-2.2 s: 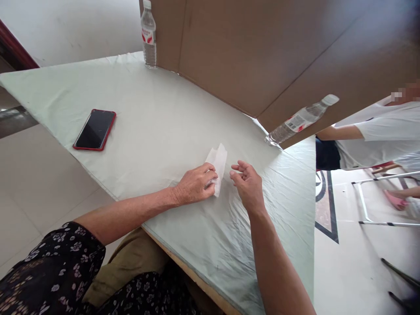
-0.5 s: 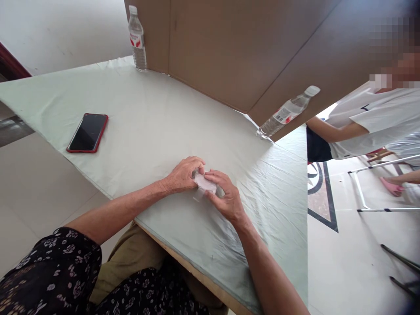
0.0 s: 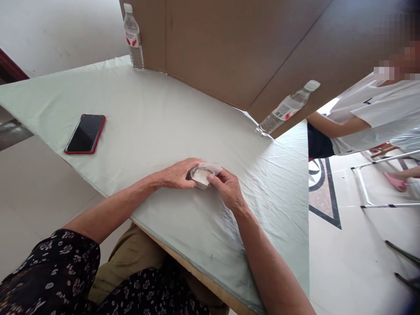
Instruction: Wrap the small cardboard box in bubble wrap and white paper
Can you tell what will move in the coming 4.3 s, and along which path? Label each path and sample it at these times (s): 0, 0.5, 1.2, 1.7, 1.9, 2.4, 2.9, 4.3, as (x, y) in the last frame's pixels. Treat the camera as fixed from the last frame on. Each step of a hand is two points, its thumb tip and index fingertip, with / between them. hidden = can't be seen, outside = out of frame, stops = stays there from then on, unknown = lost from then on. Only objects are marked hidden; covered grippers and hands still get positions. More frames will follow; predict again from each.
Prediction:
small cardboard box: hidden hidden hidden hidden hidden hidden (203, 180) (200, 172)
left hand: (193, 182)/(206, 168) (202, 184)/(209, 170) (206, 166)/(203, 172) (200, 163)/(197, 169) (202, 164)/(198, 169) (205, 178)/(208, 168) (202, 179)/(206, 170) (197, 160)/(197, 167)
right hand: (209, 175)/(205, 169) (219, 168)/(217, 162) (200, 185)/(203, 169) (201, 183)/(203, 169) (203, 181)/(207, 166) (204, 179)/(215, 158) (214, 163)/(211, 158) (207, 178)/(210, 164)

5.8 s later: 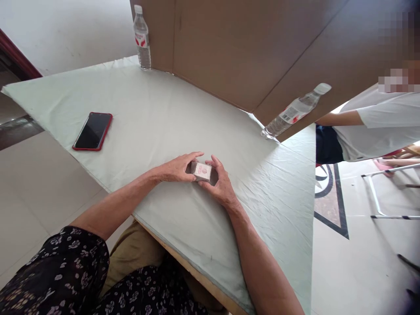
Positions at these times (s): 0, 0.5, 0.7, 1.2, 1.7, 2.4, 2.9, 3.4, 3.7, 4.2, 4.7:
white paper and bubble wrap sheet: (203, 172) (205, 175) (205, 174) (203, 172) (205, 174) (209, 175) (208, 175) (212, 164) (212, 164) (211, 163) (209, 163)
left hand: (195, 179)/(204, 154) (198, 177)/(203, 155) (201, 179)/(204, 158) (202, 179)/(205, 158) (205, 177)/(207, 160) (206, 175)/(208, 170) (201, 169)/(210, 165) (201, 160)/(196, 159) (196, 165)/(191, 168) (181, 154)/(182, 153) (198, 166)/(199, 157)
right hand: (198, 182)/(210, 156) (211, 178)/(213, 163) (214, 174)/(211, 170) (209, 172)/(205, 171) (216, 162)/(212, 163) (232, 141)/(229, 142) (207, 172)/(213, 176) (224, 167)/(222, 170) (223, 167)/(220, 169) (240, 166)/(244, 163) (222, 168)/(223, 163)

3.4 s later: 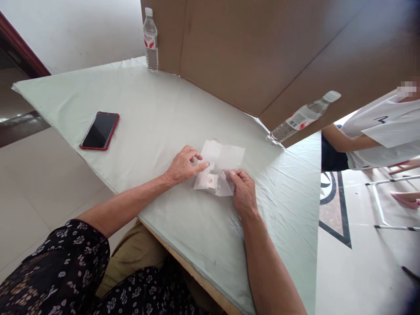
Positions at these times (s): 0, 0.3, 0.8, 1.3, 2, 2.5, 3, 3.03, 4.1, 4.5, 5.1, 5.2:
small cardboard box: (212, 182) (212, 182) (212, 182) (212, 182) (211, 178) (263, 178) (260, 178) (260, 178) (260, 178) (260, 178) (209, 171) (211, 171)
white paper and bubble wrap sheet: (219, 168) (218, 168) (216, 167) (215, 166) (208, 175) stops
left hand: (207, 164)/(201, 162) (201, 168)/(196, 171) (186, 157)/(187, 155) (203, 169)/(205, 160) (198, 181)/(203, 168) (195, 186)/(202, 166) (194, 184)/(202, 163) (193, 182)/(202, 162) (196, 194)/(203, 168) (195, 195)/(204, 168) (197, 185)/(205, 161) (197, 185)/(205, 161)
right hand: (229, 171)/(227, 174) (228, 171)/(225, 173) (246, 171)/(250, 168) (227, 172)/(228, 167) (211, 187)/(212, 168) (258, 178)/(265, 170) (204, 190)/(210, 171) (204, 190)/(210, 170) (212, 191)/(215, 175) (258, 177)/(272, 166) (208, 179)/(211, 162) (208, 179)/(214, 161)

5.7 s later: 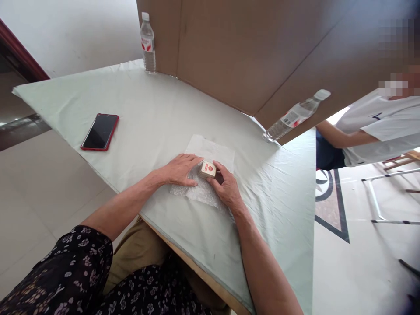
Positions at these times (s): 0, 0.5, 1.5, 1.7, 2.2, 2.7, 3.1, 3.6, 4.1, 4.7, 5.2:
white paper and bubble wrap sheet: (206, 172) (206, 172) (211, 161) (210, 164) (210, 164) (210, 166) (209, 161) (208, 163) (209, 164) (215, 164) (220, 165)
left hand: (195, 183)/(204, 160) (197, 177)/(205, 161) (203, 166)/(201, 165) (202, 169)/(199, 170) (200, 170)/(204, 166) (204, 172)/(203, 171) (203, 172)/(201, 171) (189, 168)/(185, 160) (188, 170)/(180, 168) (189, 169)/(187, 168) (201, 168)/(201, 168)
right hand: (208, 178)/(211, 161) (208, 199)/(205, 195) (214, 169)/(215, 173) (212, 174)/(214, 176) (214, 173)/(214, 177) (224, 168)/(223, 170) (207, 179)/(203, 178) stops

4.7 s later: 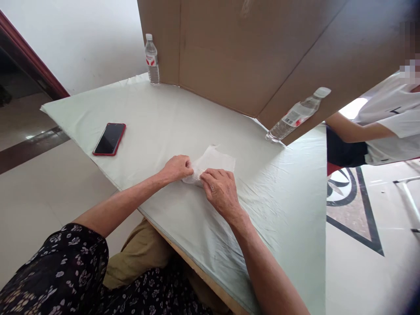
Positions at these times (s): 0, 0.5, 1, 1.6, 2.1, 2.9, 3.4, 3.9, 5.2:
white paper and bubble wrap sheet: (211, 164) (216, 165) (215, 165) (219, 172) (218, 171) (215, 166) stops
left hand: (189, 171)/(187, 170) (200, 170)/(200, 170) (204, 175)/(207, 177) (207, 175)/(206, 177) (207, 175)/(208, 174) (206, 175)/(206, 177) (208, 178)/(211, 167) (206, 179)/(209, 174) (206, 180)/(217, 167)
right hand: (204, 179)/(200, 180) (205, 180)/(200, 181) (212, 180)/(206, 183) (223, 181)/(234, 172) (222, 181)/(233, 175) (212, 173)/(221, 158) (214, 181)/(215, 162) (219, 171)/(220, 159) (221, 160)/(226, 155)

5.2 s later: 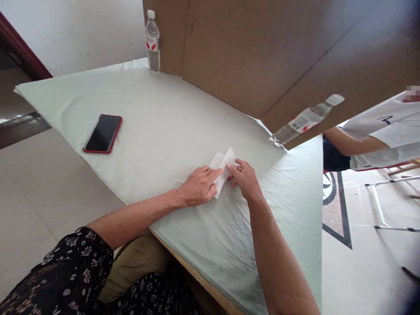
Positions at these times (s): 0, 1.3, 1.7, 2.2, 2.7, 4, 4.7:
white paper and bubble wrap sheet: (221, 170) (220, 167) (220, 175) (214, 190) (212, 189) (211, 182) (210, 185)
left hand: (211, 185)/(224, 172) (212, 184)/(220, 179) (210, 182)/(211, 169) (209, 186)/(210, 181) (209, 188)/(213, 179) (209, 188)/(218, 178) (210, 186)/(217, 181)
right hand: (226, 164)/(231, 157) (220, 155)/(223, 157) (222, 162)/(224, 165) (218, 193)/(212, 187) (214, 190)/(207, 186) (213, 184)/(212, 178) (212, 185)/(220, 167)

